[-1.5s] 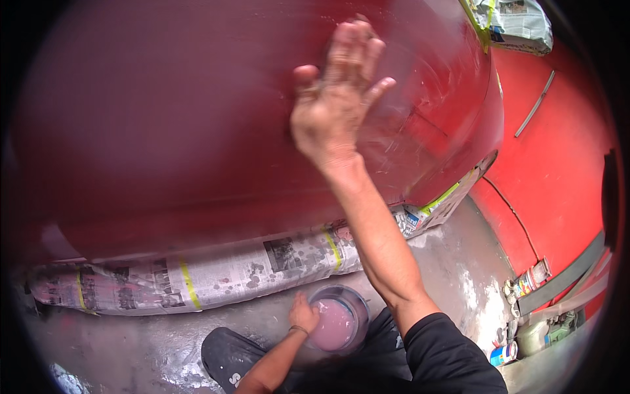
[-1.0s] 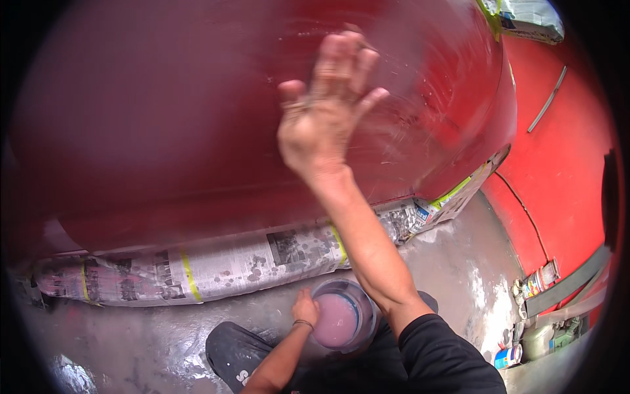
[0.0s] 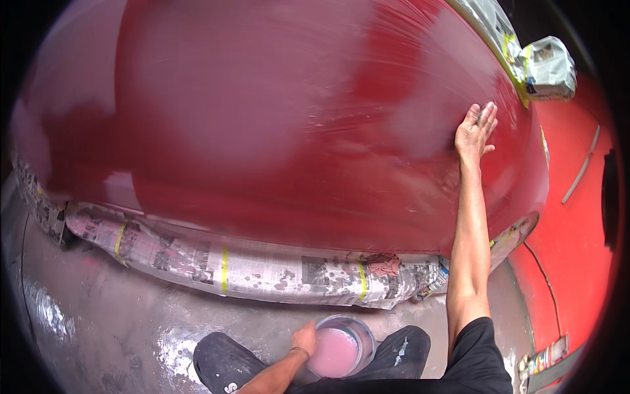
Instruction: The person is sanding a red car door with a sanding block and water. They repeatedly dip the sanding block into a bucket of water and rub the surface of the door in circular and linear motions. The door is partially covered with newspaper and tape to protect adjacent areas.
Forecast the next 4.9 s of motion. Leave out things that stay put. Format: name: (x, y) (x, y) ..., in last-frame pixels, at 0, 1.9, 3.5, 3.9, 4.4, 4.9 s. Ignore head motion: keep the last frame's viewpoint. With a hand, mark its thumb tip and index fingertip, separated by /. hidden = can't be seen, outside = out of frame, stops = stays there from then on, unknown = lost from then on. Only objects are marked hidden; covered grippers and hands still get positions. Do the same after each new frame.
sanding block with dark sandpaper: (474, 122) (345, 41) (298, 173) (274, 188) (217, 184) (191, 103)
small gray plastic bucket: (340, 348) (317, 341) stops
left hand: (314, 333)/(312, 328) (300, 316)/(293, 313) (300, 314)/(298, 314) (300, 319)/(299, 318) (303, 317)/(302, 316) (302, 317)/(299, 313)
right hand: (474, 103)/(492, 102) (328, 65)/(329, 25) (295, 198)/(276, 170) (276, 208)/(257, 185) (221, 204)/(205, 183) (192, 131)/(178, 97)

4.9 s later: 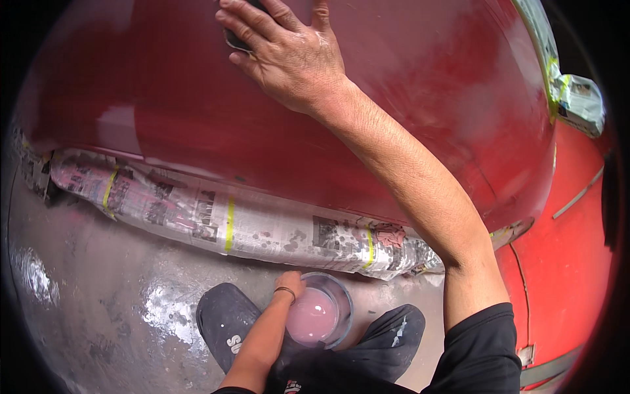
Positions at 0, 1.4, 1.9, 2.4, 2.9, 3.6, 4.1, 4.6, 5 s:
sanding block with dark sandpaper: (246, 22) (505, 84) (509, 155) (495, 183) (484, 192) (494, 194) (500, 183) (504, 189) (474, 190)
small gray plastic bucket: (319, 311) (312, 312) (310, 311) (300, 309) (278, 309) (265, 307) stops
left hand: (304, 282)/(300, 277) (302, 282)/(291, 277) (299, 281)/(288, 277) (292, 279)/(279, 271) (259, 291)/(244, 293) (239, 301)/(226, 305) (239, 300)/(225, 303) (239, 302)/(227, 304) (236, 302)/(223, 301)
right hand: (240, 55)/(231, 11) (498, 71)/(518, 71) (513, 144)/(518, 150) (501, 176)/(503, 179) (488, 187)/(492, 186) (489, 192)/(502, 185) (494, 182)/(508, 174) (503, 185)/(513, 182) (469, 190)/(483, 183)

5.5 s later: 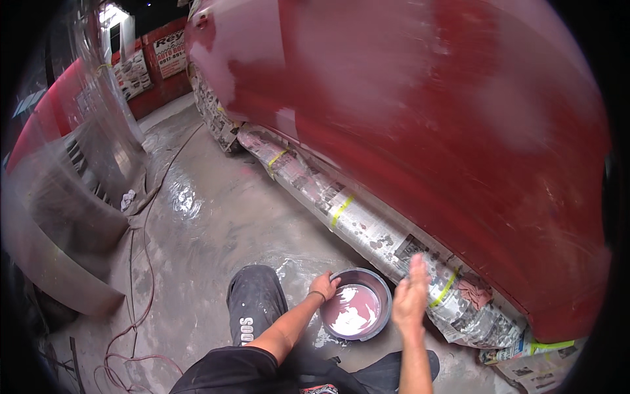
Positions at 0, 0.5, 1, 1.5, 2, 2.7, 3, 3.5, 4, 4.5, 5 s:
sanding block with dark sandpaper: (414, 276) (350, 325) (335, 271) (332, 79) outside outside hidden hidden hidden (327, 1) outside
left hand: (340, 279)/(331, 274) (336, 295)/(326, 280) (328, 255)/(355, 275) (322, 62)/(333, 82) outside outside outside/(326, 7) outside/(322, 19) outside/(334, 6) outside/(315, 9) outside/(327, 3)
right hand: (405, 280)/(417, 255) (343, 328)/(348, 328) (353, 246)/(338, 259) (428, 57)/(429, 71) (527, 9)/outside (518, 10)/outside (522, 14)/outside (514, 10)/outside (523, 14)/outside (522, 13)/outside unknown

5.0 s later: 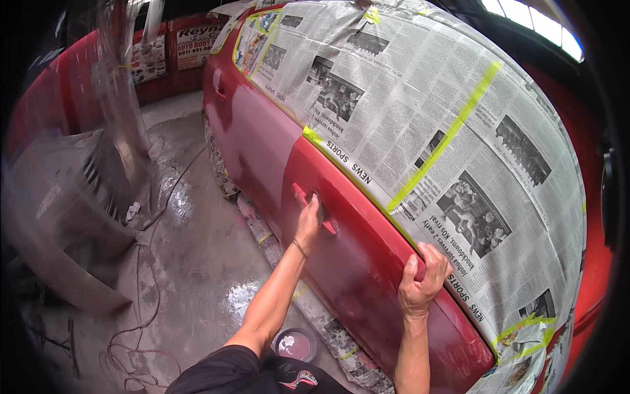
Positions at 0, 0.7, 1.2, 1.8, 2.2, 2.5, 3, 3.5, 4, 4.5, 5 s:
sanding block with dark sandpaper: (314, 199) hidden hidden hidden hidden (239, 285) (292, 175) (315, 179) (320, 181) (326, 223) (321, 216)
left hand: (312, 198)/(321, 198) (191, 298)/(193, 303) (214, 285)/(213, 291) (217, 290)/(216, 296) (226, 294)/(225, 299) (235, 277)/(241, 278) (297, 183)/(291, 169) (329, 175)/(308, 170) (326, 183)/(320, 180) (340, 227)/(316, 215) (337, 221)/(312, 211)
right hand: (415, 258)/(421, 245) (401, 0)/outside (393, 5)/(382, 9) (377, 18)/(371, 19) (382, 20)/(377, 19) (370, 74)/(350, 61) (437, 312)/(437, 293) (444, 312)/(445, 299) (447, 309)/(447, 298) (449, 311)/(450, 299) (450, 312)/(452, 300)

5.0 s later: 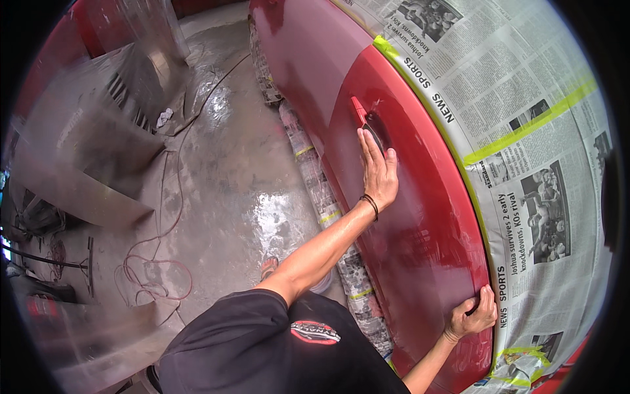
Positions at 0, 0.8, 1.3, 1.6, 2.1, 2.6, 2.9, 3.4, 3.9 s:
sanding block with dark sandpaper: (373, 140) (359, 114) (381, 161) (398, 167) (401, 152) (428, 188) (406, 134) (400, 141) (404, 158)
left hand: (391, 151)/(363, 130) (375, 125)/(358, 103) (400, 184)/(388, 156) (412, 175)/(392, 149) (420, 160)/(394, 138) (444, 208)/(425, 174) (425, 142)/(398, 116) (416, 149)/(393, 128) (420, 173)/(400, 147)

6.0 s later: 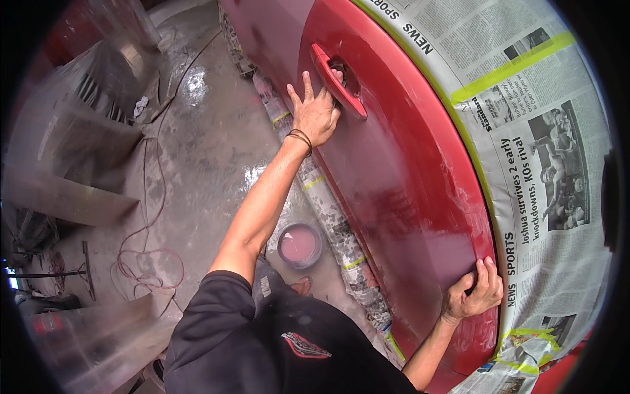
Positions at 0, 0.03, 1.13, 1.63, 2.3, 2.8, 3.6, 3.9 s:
sanding block with dark sandpaper: (336, 75) (336, 76) (336, 126) (283, 247) (312, 315) (285, 254) (274, 263) (289, 266)
left hand: (337, 113)/(338, 75) (337, 112)/(336, 74) (328, 143)/(338, 113) (257, 248)/(267, 234) unknown
right hand: (479, 273)/(483, 260) (479, 273)/(483, 260) (478, 267)/(484, 255) (299, 245)/(309, 239) (314, 313)/(325, 316) (285, 258)/(290, 263) (270, 266)/(272, 267) (288, 268)/(292, 269)

